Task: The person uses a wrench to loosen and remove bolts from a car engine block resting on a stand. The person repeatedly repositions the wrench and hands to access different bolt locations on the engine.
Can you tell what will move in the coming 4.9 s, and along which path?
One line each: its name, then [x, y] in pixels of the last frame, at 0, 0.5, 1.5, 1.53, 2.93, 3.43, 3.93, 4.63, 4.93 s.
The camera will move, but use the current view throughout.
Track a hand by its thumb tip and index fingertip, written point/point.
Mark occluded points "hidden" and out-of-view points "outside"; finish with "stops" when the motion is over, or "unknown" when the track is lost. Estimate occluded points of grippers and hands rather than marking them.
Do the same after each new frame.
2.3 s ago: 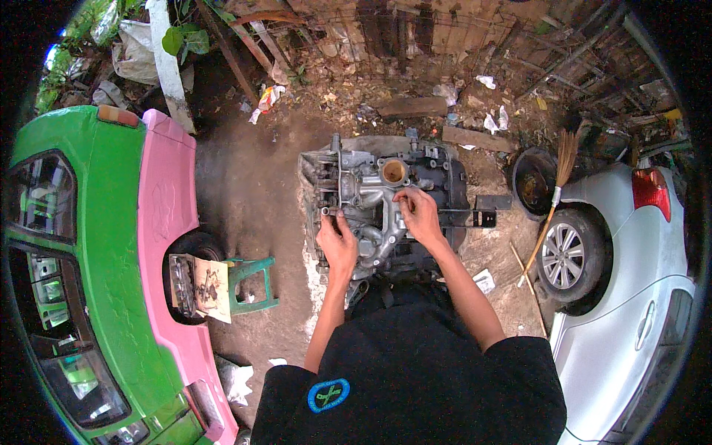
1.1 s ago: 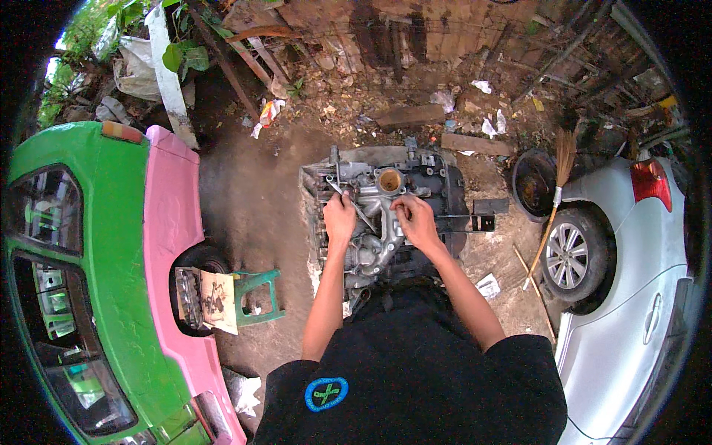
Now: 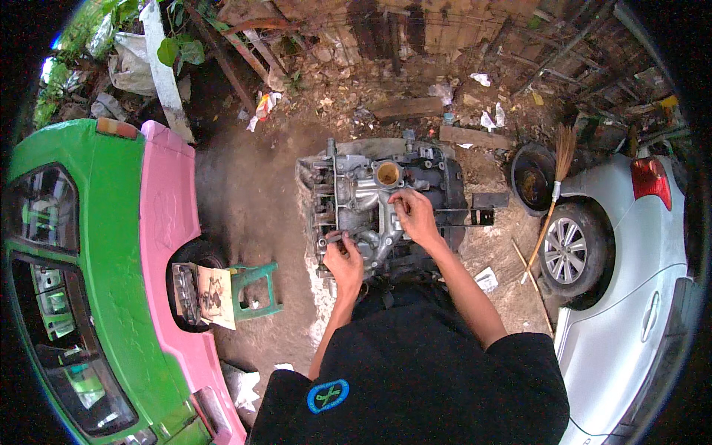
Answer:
silver metal wrench: [340, 236] [336, 219] [352, 202] [351, 203] [335, 229] [337, 227] [338, 223] [335, 223] [344, 212]
left hand: [347, 233]/[346, 236] [339, 220]/[338, 222] [350, 193]/[345, 198] [350, 193]/[345, 197] [341, 226]/[340, 232] [344, 225]/[341, 229] [345, 222]/[341, 225] [342, 221]/[338, 224] [341, 207]/[336, 210]

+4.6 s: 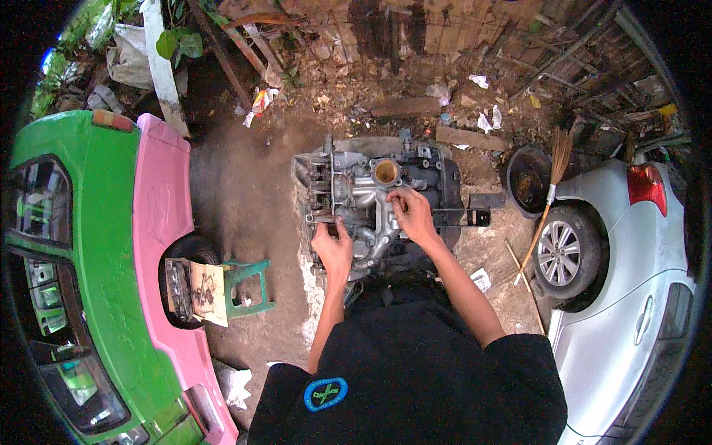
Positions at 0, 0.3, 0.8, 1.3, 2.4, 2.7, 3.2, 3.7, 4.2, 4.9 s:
silver metal wrench: [332, 220] [341, 210] [342, 197] [330, 219] [344, 221] [336, 217] [333, 213] [331, 220] [333, 218] [346, 195]
left hand: [338, 219]/[334, 221] [338, 204]/[332, 207] [335, 184]/[332, 190] [332, 214]/[327, 216] [351, 221]/[346, 223] [341, 216]/[338, 218] [336, 213]/[332, 216] [334, 217]/[334, 221] [334, 215]/[331, 218] [343, 187]/[337, 192]
right hand: [394, 201]/[392, 199] [394, 204]/[391, 200] [394, 202]/[391, 199] [394, 202]/[391, 200] [394, 220]/[388, 203] stops

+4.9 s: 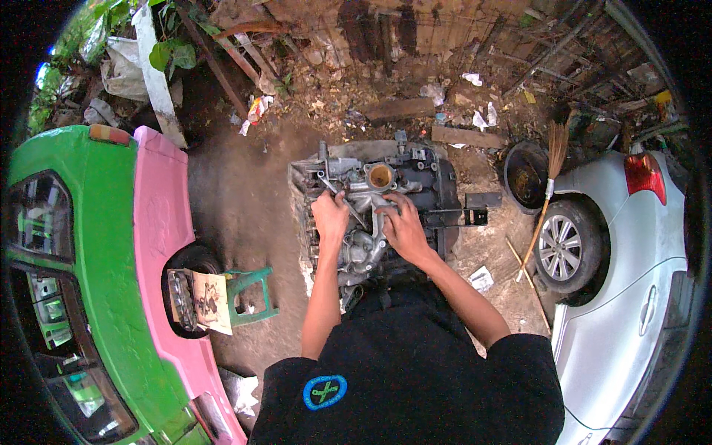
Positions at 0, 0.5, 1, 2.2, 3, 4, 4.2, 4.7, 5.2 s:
silver metal wrench: [343, 200] [334, 208] [338, 237] [344, 199] [331, 234] [330, 222] [335, 213] [343, 201] [328, 226]
left hand: [339, 192]/[334, 198] [325, 203]/[325, 210] [343, 235]/[341, 239] [340, 189]/[335, 196] [337, 231]/[336, 236] [330, 219]/[329, 223] [329, 206]/[327, 212] [338, 189]/[335, 197] [332, 221]/[332, 226]

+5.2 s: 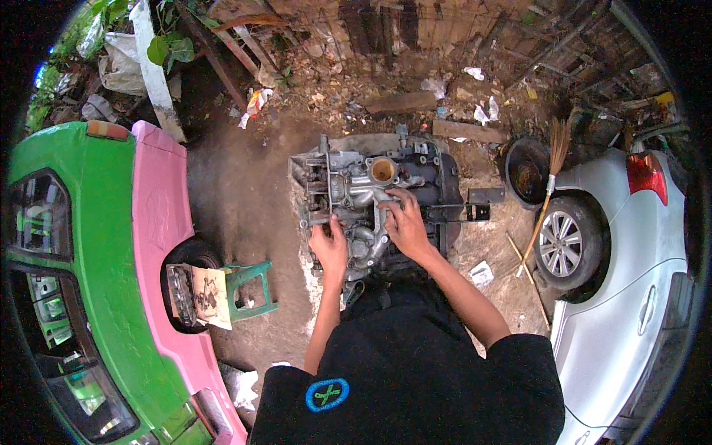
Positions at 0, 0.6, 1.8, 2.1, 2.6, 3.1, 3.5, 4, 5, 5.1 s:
silver metal wrench: [329, 220] [342, 237] [331, 218] [333, 225] [329, 225] [344, 195] [337, 192] [330, 220] [336, 227] [337, 227]
left hand: [333, 216]/[333, 220] [351, 232]/[347, 234] [334, 216]/[332, 218] [337, 222]/[334, 223] [332, 222]/[331, 226] [342, 187]/[335, 193] [332, 183]/[329, 190] [336, 216]/[333, 221] [345, 222]/[342, 228] [346, 221]/[343, 228]

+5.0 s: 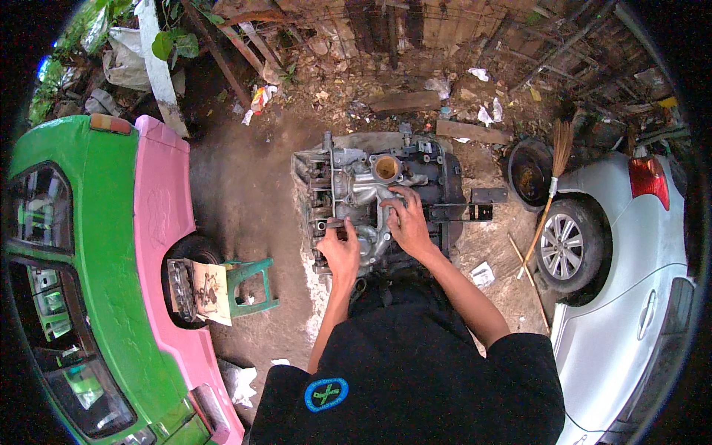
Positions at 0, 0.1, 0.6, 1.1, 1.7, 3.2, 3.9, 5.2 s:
silver metal wrench: [338, 224] [339, 224] [343, 219] [336, 223] [333, 213] [339, 202] [334, 223] [338, 225]
left hand: [348, 219]/[344, 225] [349, 218]/[345, 225] [352, 215]/[349, 221] [343, 218]/[339, 222] [337, 208]/[334, 213] [335, 193]/[333, 202] [341, 221]/[339, 225] [344, 222]/[342, 223]

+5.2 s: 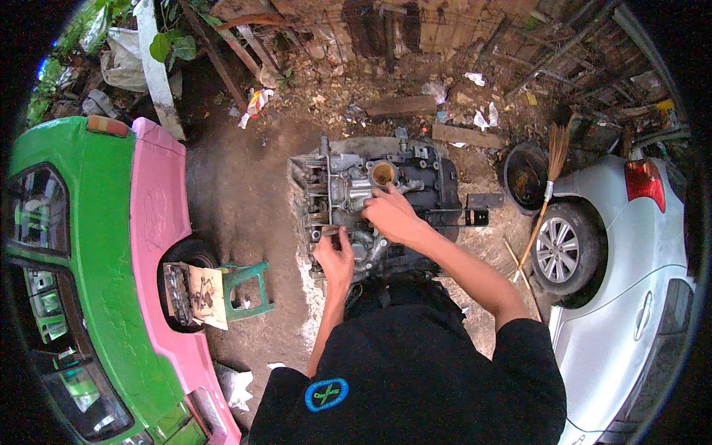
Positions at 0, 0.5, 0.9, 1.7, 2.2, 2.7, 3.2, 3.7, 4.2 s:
silver metal wrench: [335, 230] [330, 228] [329, 231] [329, 225] [348, 198] [337, 204] [332, 225] stops
left hand: [340, 227]/[339, 229] [337, 226]/[334, 227] [334, 227]/[333, 227] [327, 222]/[326, 223] [346, 189]/[339, 192] [335, 199]/[335, 205] [335, 220]/[333, 222] stops

